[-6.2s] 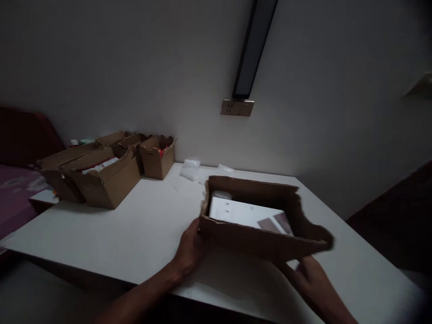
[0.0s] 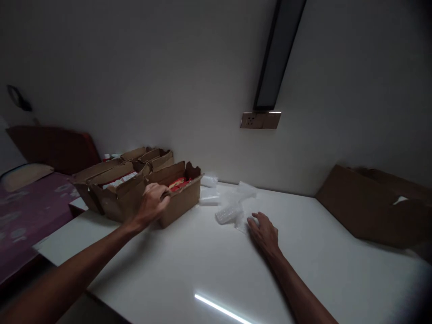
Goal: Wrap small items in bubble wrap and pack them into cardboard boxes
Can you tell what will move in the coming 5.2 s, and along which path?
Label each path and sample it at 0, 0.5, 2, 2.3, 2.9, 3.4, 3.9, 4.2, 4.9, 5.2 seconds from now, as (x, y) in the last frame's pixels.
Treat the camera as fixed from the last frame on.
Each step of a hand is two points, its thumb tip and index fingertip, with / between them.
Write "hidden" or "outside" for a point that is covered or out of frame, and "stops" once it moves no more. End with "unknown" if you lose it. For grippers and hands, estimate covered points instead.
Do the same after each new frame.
cardboard box with red snack packets: (173, 193) (166, 243) (209, 229) (210, 228) (208, 229) (220, 210) stops
bubble wrap sheet: (248, 218) (240, 222) hidden (277, 208) (280, 288) (287, 306) (286, 302) (270, 321) outside outside
left hand: (166, 194)/(170, 195) (118, 271)/(99, 245) (179, 256)/(180, 242) (177, 255)/(179, 242) (179, 258)/(178, 240) (196, 236)/(192, 224) (191, 232)/(191, 220) (200, 302)/(203, 264) outside outside

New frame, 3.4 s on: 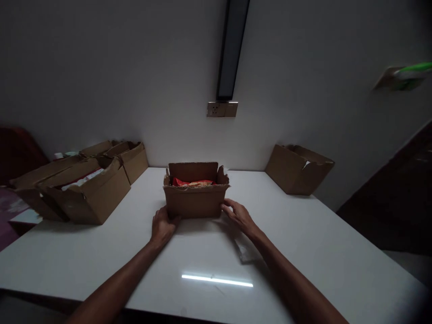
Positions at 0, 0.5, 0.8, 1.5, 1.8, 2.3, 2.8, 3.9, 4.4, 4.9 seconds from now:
bubble wrap sheet: (247, 247) (247, 244) (236, 258) (240, 294) (240, 298) (233, 269) (230, 263) (224, 275) (221, 276) (221, 277)
left hand: (177, 217)/(172, 208) (172, 215)/(171, 205) (185, 264)/(185, 235) outside outside (217, 283)/(219, 285) (218, 290)/(223, 268) (206, 274)/(212, 263) (212, 286)/(217, 262) (206, 294)/(221, 272)
right hand: (223, 206)/(218, 203) (255, 260)/(251, 251) (230, 279)/(226, 279) (233, 241)/(227, 239) (239, 245)/(230, 241) (265, 268)/(257, 255) (242, 289)/(232, 281) (245, 289)/(238, 271) (237, 287)/(228, 274) (236, 278)/(229, 268)

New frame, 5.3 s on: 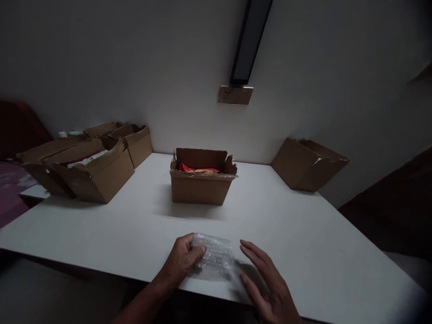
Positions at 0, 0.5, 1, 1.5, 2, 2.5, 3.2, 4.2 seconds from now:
cardboard box with red snack packets: (202, 177) (202, 177) (202, 177) (202, 177) (202, 177) (202, 177) (204, 179) (209, 238)
bubble wrap sheet: (214, 257) (212, 258) (211, 258) (211, 265) (212, 257) (205, 222) (252, 201) (198, 207)
left hand: (208, 248)/(207, 251) (212, 248)/(209, 258) (209, 254)/(208, 251) (210, 257)/(209, 252) (209, 245)/(207, 249) (198, 221)/(197, 216) (184, 185)/(192, 186) (167, 260)/(183, 260)
right hand: (244, 271)/(240, 248) (229, 268)/(216, 247) (225, 266)/(219, 250) (224, 265)/(219, 259) (229, 268)/(219, 251) (220, 229)/(212, 224) (253, 206)/(251, 204) (211, 209)/(214, 212)

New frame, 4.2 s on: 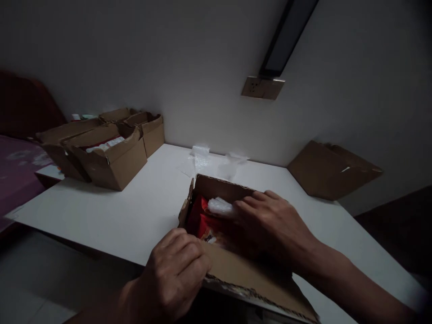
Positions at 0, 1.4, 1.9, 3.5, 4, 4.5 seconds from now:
cardboard box with red snack packets: (236, 243) (235, 241) (235, 234) (245, 218) (383, 254) (378, 239)
bubble wrap sheet: (224, 209) (214, 237) (226, 242) (226, 242) hidden hidden
left hand: (198, 263)/(215, 267) (200, 261)/(216, 263) (176, 237)/(168, 209) (201, 224)/(197, 211) (216, 256)/(222, 241) (218, 257)/(225, 247)
right hand: (237, 212)/(240, 216) (230, 236)/(231, 248) (314, 271)/(303, 252) unknown

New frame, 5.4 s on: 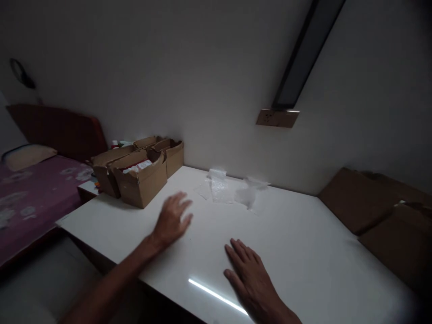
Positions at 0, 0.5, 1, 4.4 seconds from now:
cardboard box with white printed snack bag: (140, 178) (145, 177) (211, 221) (215, 226)
left hand: (189, 214)/(193, 204) (151, 178)/(152, 177) (184, 223)/(188, 223) (178, 247)/(182, 229)
right hand: (228, 269)/(225, 246) (227, 264)/(222, 246) (248, 253)/(245, 239) unknown

